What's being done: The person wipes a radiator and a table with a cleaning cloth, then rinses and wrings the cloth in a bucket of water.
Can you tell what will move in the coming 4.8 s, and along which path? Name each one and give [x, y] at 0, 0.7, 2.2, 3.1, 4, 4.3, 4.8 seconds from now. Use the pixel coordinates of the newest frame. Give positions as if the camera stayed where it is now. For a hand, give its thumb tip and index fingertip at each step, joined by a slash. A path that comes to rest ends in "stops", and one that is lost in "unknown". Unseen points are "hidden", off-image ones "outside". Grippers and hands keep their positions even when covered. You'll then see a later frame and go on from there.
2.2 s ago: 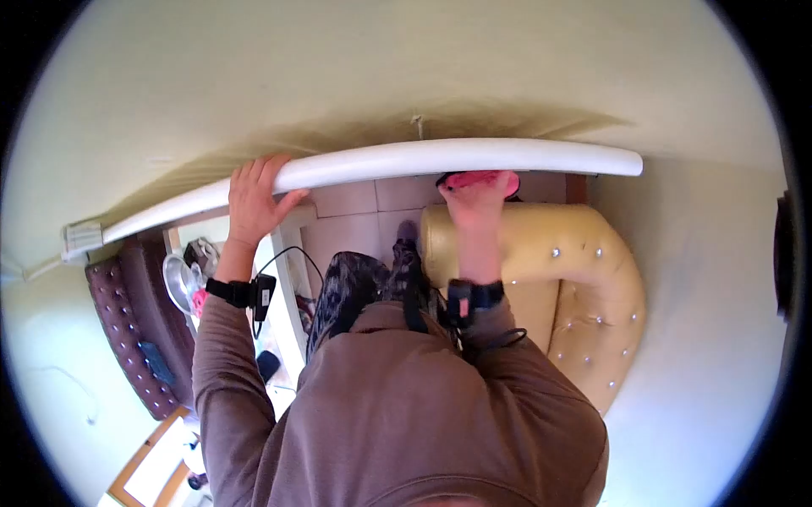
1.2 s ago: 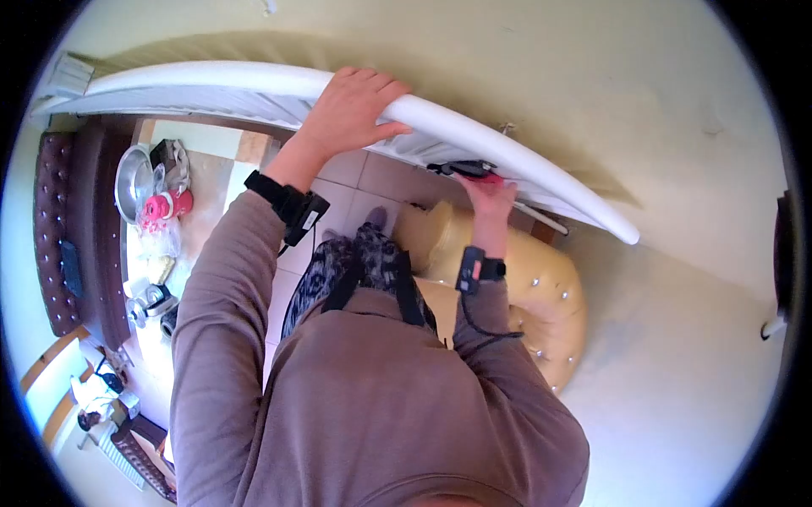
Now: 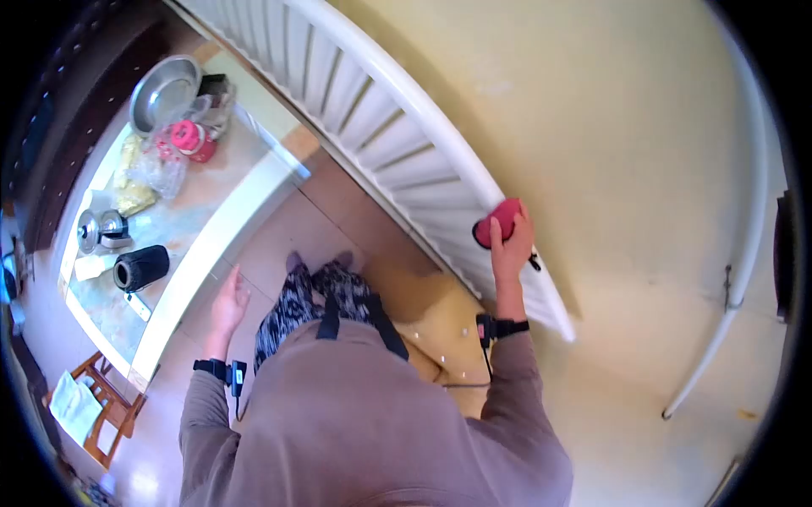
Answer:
pink and gray cleaning cloth: [500, 223] [328, 31] [397, 113] [391, 178] [367, 184] [356, 190] [364, 217]
left hand: [247, 294]/[236, 266] [253, 295]/[244, 284] [197, 370]/[194, 361] [219, 350]/[215, 338] [249, 231]/[252, 221] [281, 222]/[284, 211] [312, 238]/[312, 222]
right hand: [495, 222]/[512, 214] [321, 44]/[328, 11] [403, 125]/[389, 110] [390, 186]/[384, 179] [369, 189]/[363, 184] [358, 192]/[351, 189] [371, 227]/[362, 224]

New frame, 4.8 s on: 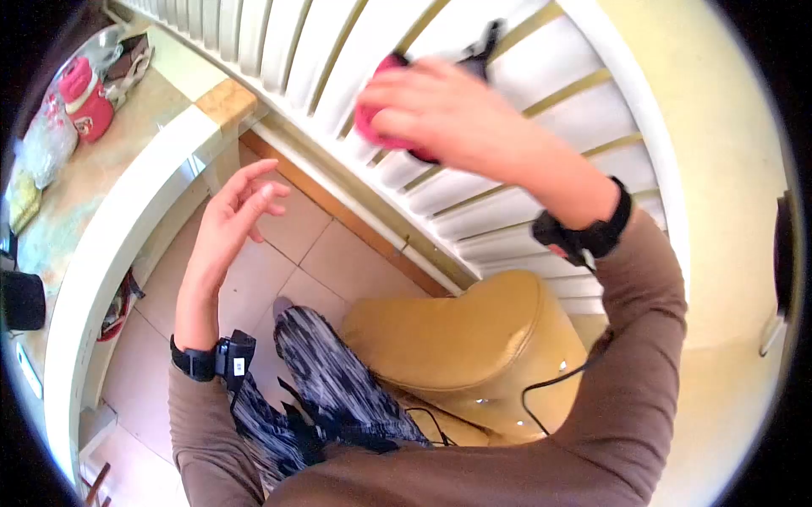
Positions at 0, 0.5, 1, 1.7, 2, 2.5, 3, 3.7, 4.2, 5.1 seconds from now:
pink and gray cleaning cloth: [396, 106] [426, 130] [423, 133] [435, 176] [405, 201] [566, 123] [509, 199] [460, 228] [560, 201] [628, 234]
left hand: [269, 187]/[273, 165] [255, 184]/[260, 173] [315, 216]/[315, 207] [336, 204]/[337, 199] [339, 203]/[340, 194] [339, 213]/[340, 203] [339, 217]/[340, 206] [334, 219]/[336, 207] [334, 224]/[335, 211] [580, 384]/[598, 358]
right hand: [407, 134]/[390, 123] [436, 147]/[419, 138] [433, 152]/[417, 146] [452, 194]/[432, 185] [411, 214]/[399, 209] [579, 144]/[566, 126] [521, 221]/[504, 209] [475, 248]/[462, 243] [571, 227]/[561, 214] [647, 236]/[662, 224]

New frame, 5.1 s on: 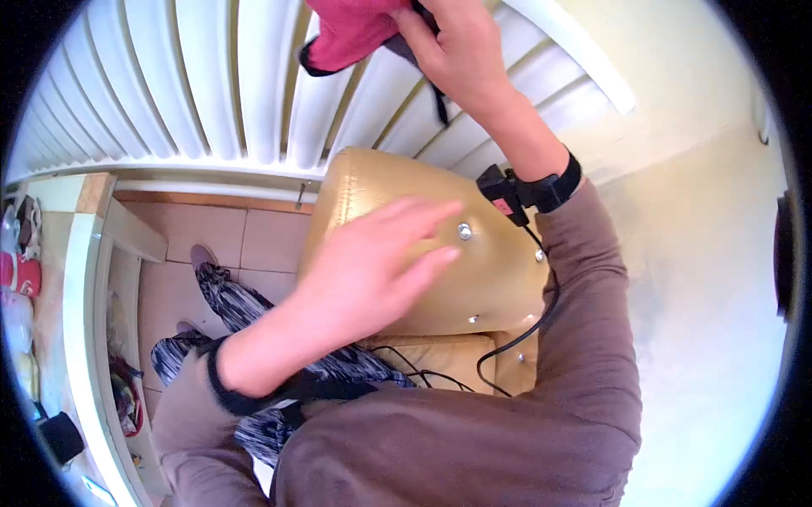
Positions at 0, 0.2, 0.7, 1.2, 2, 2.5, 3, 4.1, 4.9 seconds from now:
pink and gray cleaning cloth: [359, 28] [415, 29] [463, 35] [472, 17] [443, 36] [436, 14] [437, 27] [415, 77] [350, 151]
left hand: [441, 257]/[452, 206] [525, 242]/[526, 195] [528, 226]/[522, 204] [553, 218]/[545, 200] [538, 223]/[530, 212] [530, 248]/[529, 233] [531, 232]/[533, 219] [160, 293]/[145, 275] [166, 343]/[153, 332]
right hand: [406, 9]/outside [463, 14]/outside [492, 39]/[501, 19] [502, 24]/outside [475, 31]/[472, 8] [459, 12]/outside [465, 27]/[477, 13] [429, 91]/[432, 74] [379, 177]/[356, 174]

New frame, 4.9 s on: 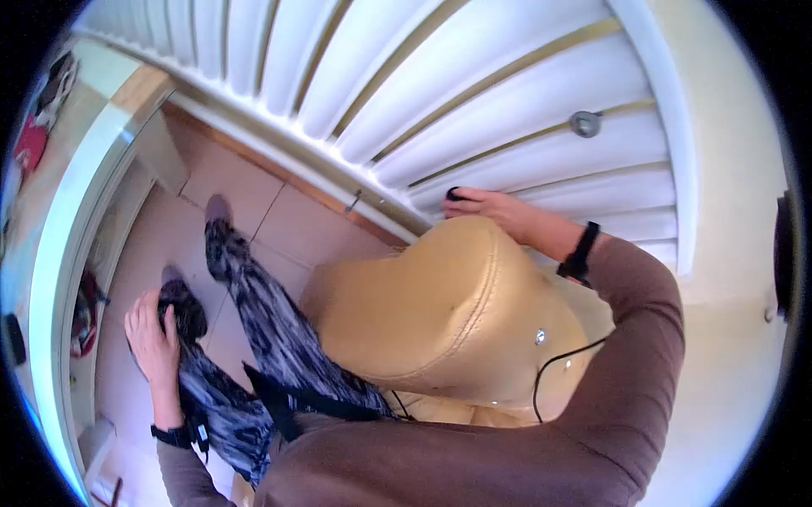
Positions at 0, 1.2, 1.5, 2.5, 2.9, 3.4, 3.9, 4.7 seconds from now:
pink and gray cleaning cloth: [454, 196] [519, 234] [620, 236] [623, 250] [574, 272] [452, 279] [178, 277] outside
left hand: [164, 310]/[152, 291] [166, 316]/[156, 298] [168, 320]/[159, 303] [165, 324]/[154, 308] [167, 329]/[155, 310] [315, 427]/[267, 221] [179, 243]/[165, 221] [51, 225]/[95, 171]
right hand: [471, 236]/[450, 222] [529, 256]/[520, 249] [636, 251]/[634, 240] [636, 260]/[640, 256] [588, 268]/[584, 261] [561, 257]/[447, 192] [247, 277]/[260, 234] outside

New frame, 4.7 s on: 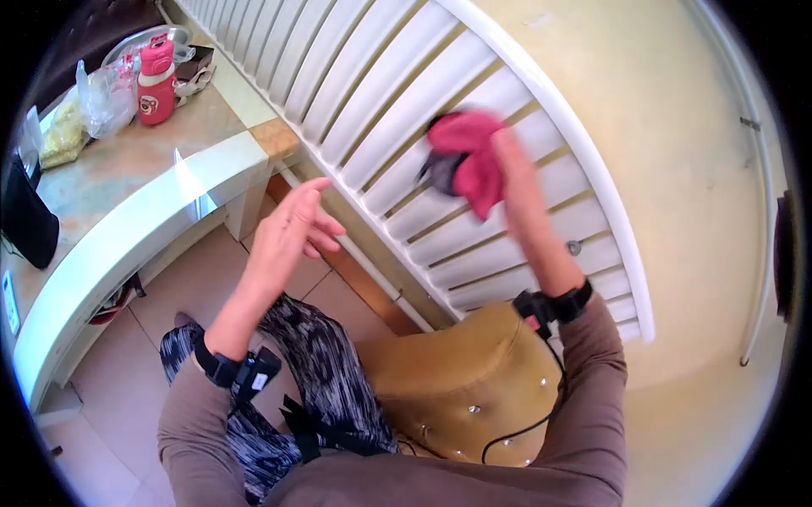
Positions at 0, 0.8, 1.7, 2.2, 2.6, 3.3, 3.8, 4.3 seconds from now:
pink and gray cleaning cloth: [467, 157] [359, 189] [322, 126] [362, 14] [312, 81] [337, 10] [298, 113] [377, 12]
left hand: [310, 190]/[325, 184] [258, 225]/[269, 231] [271, 234]/[275, 245] [281, 246]/[283, 254] [278, 242]/[282, 249] [288, 250]/[290, 255] [288, 246]/[291, 254] [292, 251]/[289, 262]
right hand: [502, 135]/[482, 129] [369, 208]/[361, 192] [325, 142]/[323, 126] [380, 24]/[373, 7] [320, 83]/[317, 67] [346, 16]/outside [301, 125]/[293, 123] [391, 30]/[379, 13]

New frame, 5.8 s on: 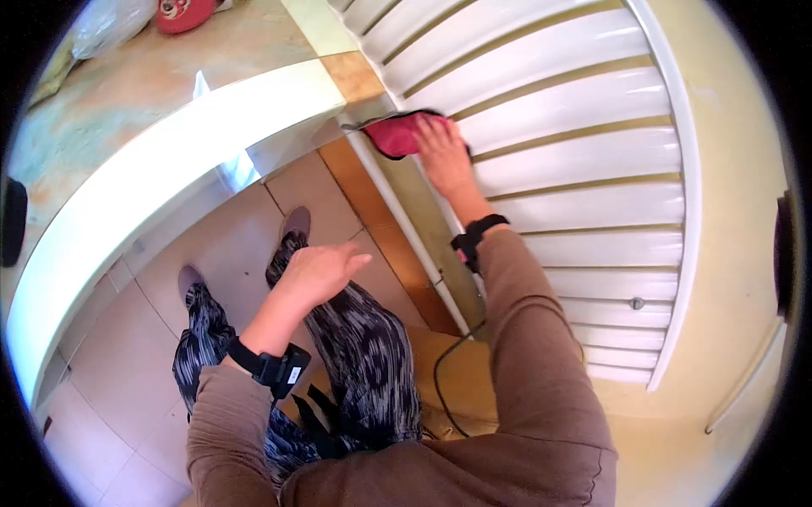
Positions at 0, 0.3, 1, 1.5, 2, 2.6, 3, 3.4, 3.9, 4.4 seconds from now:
pink and gray cleaning cloth: [407, 134] [434, 195] [534, 170] [424, 215] [362, 277] [457, 253] [438, 218] [448, 250] [449, 283] [652, 224]
left hand: [365, 257]/[352, 253] [362, 255]/[346, 251] [340, 268]/[323, 257] [336, 269]/[317, 254] [361, 234]/[339, 232] [348, 209]/[330, 164] [353, 231]/[348, 189] [343, 245]/[342, 201] [341, 247]/[337, 201] [344, 257]/[345, 215]
right hand: [423, 152]/[417, 129] [453, 211]/[438, 191] [532, 194]/[533, 166] [438, 229]/[437, 209] [391, 258]/[363, 248] [470, 255]/[482, 243] [431, 225]/[445, 207] [449, 255]/[459, 241] [475, 277]/[477, 271] [631, 189]/[650, 193]

